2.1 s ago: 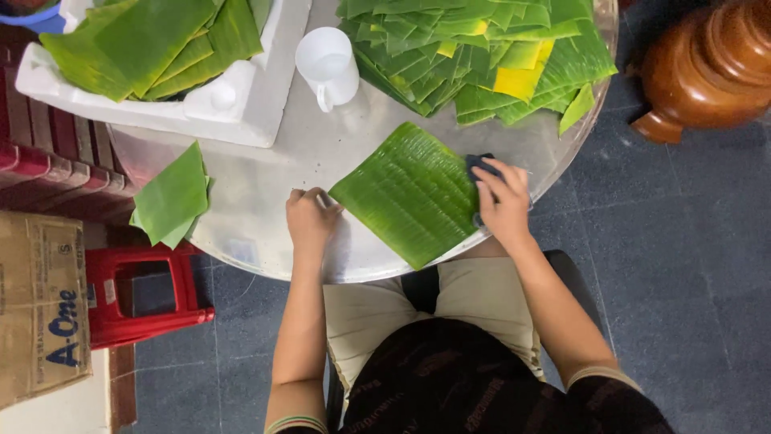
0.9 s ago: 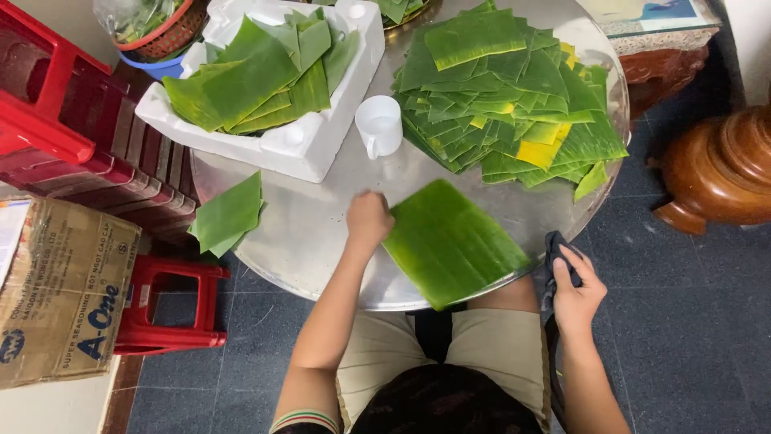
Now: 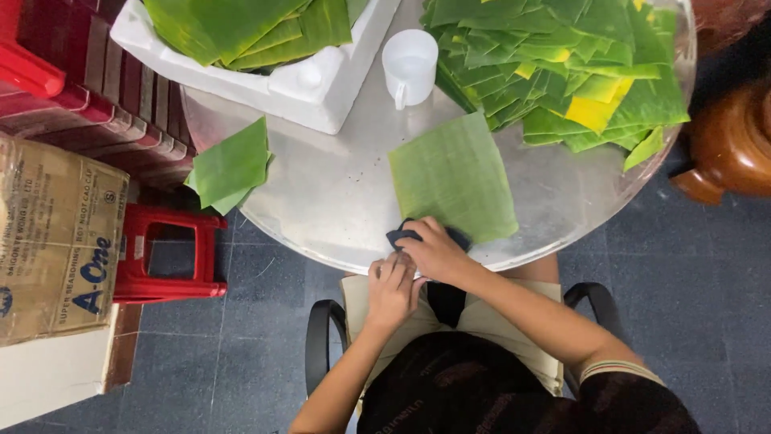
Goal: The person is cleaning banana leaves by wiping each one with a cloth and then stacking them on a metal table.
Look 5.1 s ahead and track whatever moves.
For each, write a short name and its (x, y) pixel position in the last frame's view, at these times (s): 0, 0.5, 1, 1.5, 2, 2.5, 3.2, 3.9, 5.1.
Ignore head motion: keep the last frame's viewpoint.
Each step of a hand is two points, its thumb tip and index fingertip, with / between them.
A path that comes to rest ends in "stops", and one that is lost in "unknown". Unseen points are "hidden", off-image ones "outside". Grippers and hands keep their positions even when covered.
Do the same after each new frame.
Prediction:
dark wiping cloth: (422, 236) (400, 159) (425, 189) (441, 244) (387, 184) (388, 171) (453, 146) (414, 154) (447, 210)
square glossy banana leaf: (454, 178) (455, 184) (459, 187) (453, 185) (438, 179) (452, 196) (438, 206) (445, 202) (443, 194)
left hand: (427, 278)/(415, 264) (422, 276)/(415, 260) (383, 219)/(394, 189) (392, 196)/(388, 156) (403, 228)/(380, 191) (411, 236)/(382, 185) (412, 235)/(380, 184) (411, 234)/(381, 182) (411, 245)/(379, 185)
right hand: (405, 248)/(399, 246) (380, 165)/(375, 160) (406, 185)/(399, 176) (415, 257)/(406, 254) (380, 175)/(371, 164) (385, 188)/(377, 173) (438, 152)/(430, 135) (420, 182)/(415, 152) (449, 232)/(433, 206)

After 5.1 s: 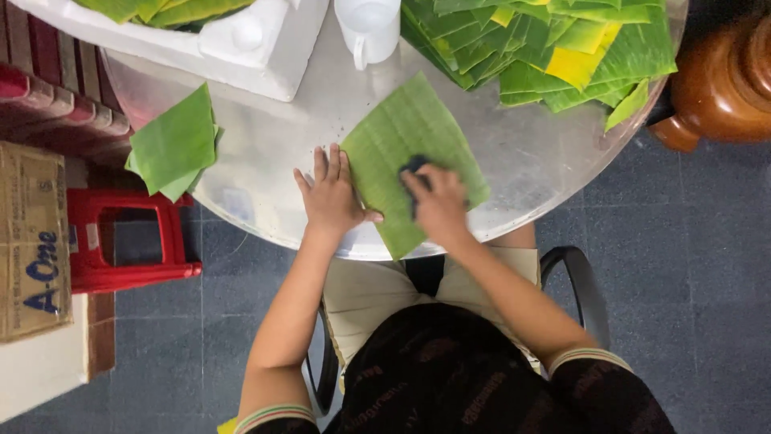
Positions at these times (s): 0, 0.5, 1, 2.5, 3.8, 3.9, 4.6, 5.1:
dark wiping cloth: (418, 178) (419, 174) (548, 175) (455, 156) (412, 150) (410, 153) (419, 168) (479, 152)
square glossy banana leaf: (412, 163) (409, 162) (405, 170) (392, 194) (392, 134) (394, 137) (394, 150) (392, 152)
left hand: (381, 219)/(343, 156) (380, 220)/(344, 157) (401, 263)/(408, 247) (317, 176)/(317, 176) (306, 146)/(300, 130) (307, 145)/(299, 124) (309, 150)/(302, 128) (309, 150)/(311, 127)
right hand: (421, 202)/(403, 176) (424, 201)/(406, 175) (546, 164)/(555, 144) (438, 179)/(429, 156) (415, 171)/(400, 153) (414, 169)/(398, 154) (410, 183)/(394, 176) (476, 162)/(471, 130)

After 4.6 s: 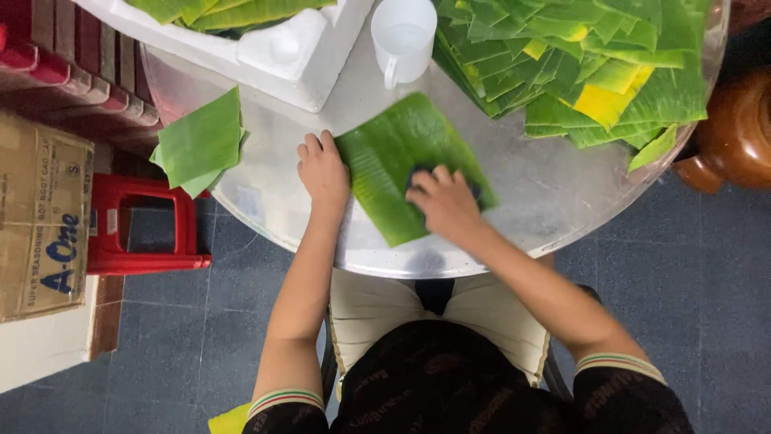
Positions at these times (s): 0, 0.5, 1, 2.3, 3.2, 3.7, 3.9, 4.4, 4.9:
dark wiping cloth: (436, 188) (497, 177) (536, 185) (539, 193) (412, 175) (373, 183) (425, 213) (365, 163) (388, 184)
square glossy banana leaf: (412, 165) (412, 168) outside outside stops
tapered banana leaf: outside outside outside outside (480, 198) (449, 188) (444, 181) (464, 189) (457, 193)
left hand: (328, 159)/(324, 137) (329, 161)/(333, 139) outside outside (377, 211)/(375, 186) (357, 204)/(352, 188) (369, 202)/(353, 184) (390, 211)/(366, 195) (399, 227)/(368, 187)
right hand: (425, 201)/(410, 194) (494, 186)/(492, 155) (538, 192)/(539, 166) (535, 193)/(536, 169) (415, 179)/(401, 168) (375, 190)/(360, 181) (425, 225)/(408, 212) (370, 186)/(354, 172) (389, 201)/(373, 181)

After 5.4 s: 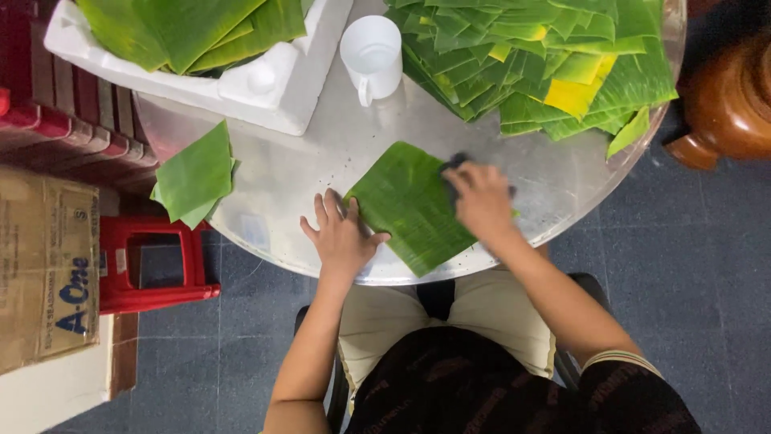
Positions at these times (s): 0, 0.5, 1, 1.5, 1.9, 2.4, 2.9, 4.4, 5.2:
dark wiping cloth: (464, 176) (504, 186) (397, 162) (622, 156) (377, 181) (378, 175) (433, 244) (444, 128) (423, 216)
tapered banana leaf: (419, 207) (419, 210) (408, 220) (454, 188) (430, 186) (425, 178) (417, 177) (411, 199) (414, 185)
left hand: (386, 238)/(352, 201) (381, 243)/(359, 208) (409, 287)/(412, 276) (364, 168)/(369, 168) (358, 194)/(358, 179) (353, 197)/(357, 186) (377, 207)/(355, 183) (373, 218)/(350, 195) (371, 219)/(350, 199)
right hand: (454, 202)/(440, 181) (494, 208)/(485, 178) (380, 167)/(380, 174) (619, 134)/(629, 109) (376, 200)/(360, 176) (383, 202)/(364, 183) (426, 249)/(425, 250) (428, 143)/(422, 131) (419, 227)/(405, 206)

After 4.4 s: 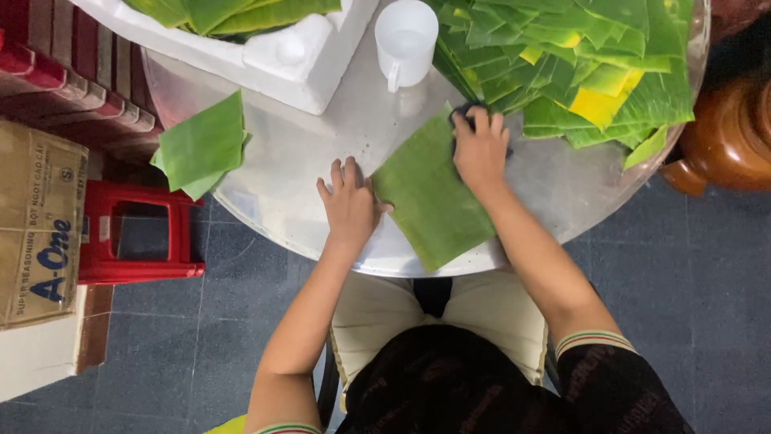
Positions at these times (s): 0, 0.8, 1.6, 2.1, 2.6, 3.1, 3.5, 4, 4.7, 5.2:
dark wiping cloth: (472, 125) (440, 212) (515, 196) (430, 108) (424, 110) (494, 215) (553, 228) (549, 215) stops
tapered banana leaf: (434, 193) (434, 179) (434, 187) (426, 186) (418, 188) (422, 181) (431, 185) outside outside outside
dark green banana leaf: outside outside outside outside outside outside outside outside outside (526, 53)
left hand: (389, 208)/(367, 183) (387, 209)/(368, 187) (389, 210)/(368, 183) (386, 208)/(364, 182) (380, 210)/(361, 188) (380, 196)/(364, 189) (376, 178)/(375, 170) outside (532, 4)/outside (510, 125)/(512, 121)
right hand: (453, 138)/(449, 126) (435, 223)/(424, 200) (496, 205)/(489, 192) (421, 130)/(405, 116) (413, 132)/(404, 123) (488, 232)/(475, 224) (558, 216)/(549, 207) (548, 206)/(543, 195) (550, 208)/(547, 196) (555, 205)/(550, 197)

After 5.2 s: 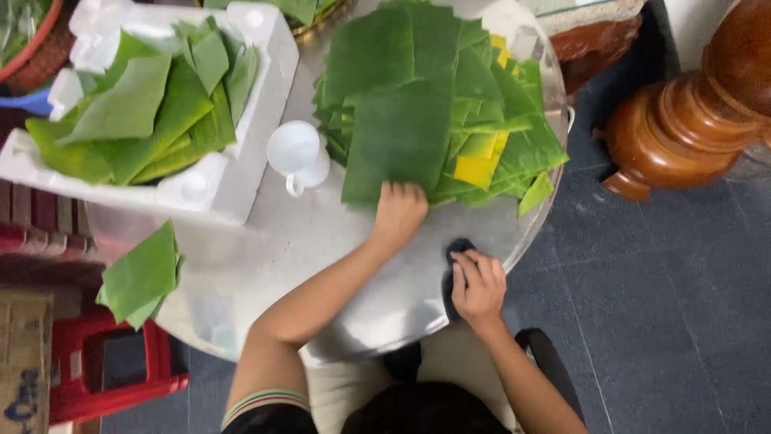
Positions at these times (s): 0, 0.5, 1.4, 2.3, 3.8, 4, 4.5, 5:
dark wiping cloth: (457, 275) (399, 289) (393, 276) (392, 273) (349, 242) (338, 306) (373, 279) (352, 244)
dark green banana leaf: (398, 142) (382, 260) (388, 257) (383, 262) (391, 258) (392, 262) (386, 261) (384, 266)
left hand: (408, 198)/(411, 194) (393, 326)/(380, 308) (334, 303)/(318, 290) outside (330, 335)/(324, 316) (325, 336)/(324, 321) (322, 340)/(324, 327) (320, 342)/(322, 330)
right hand: (458, 264)/(453, 257) (394, 262)/(387, 255) (379, 267)/(378, 260) (379, 268)/(375, 257) (342, 245)/(335, 232) (330, 313)/(317, 304) (376, 295)/(363, 285) (351, 258)/(351, 249)

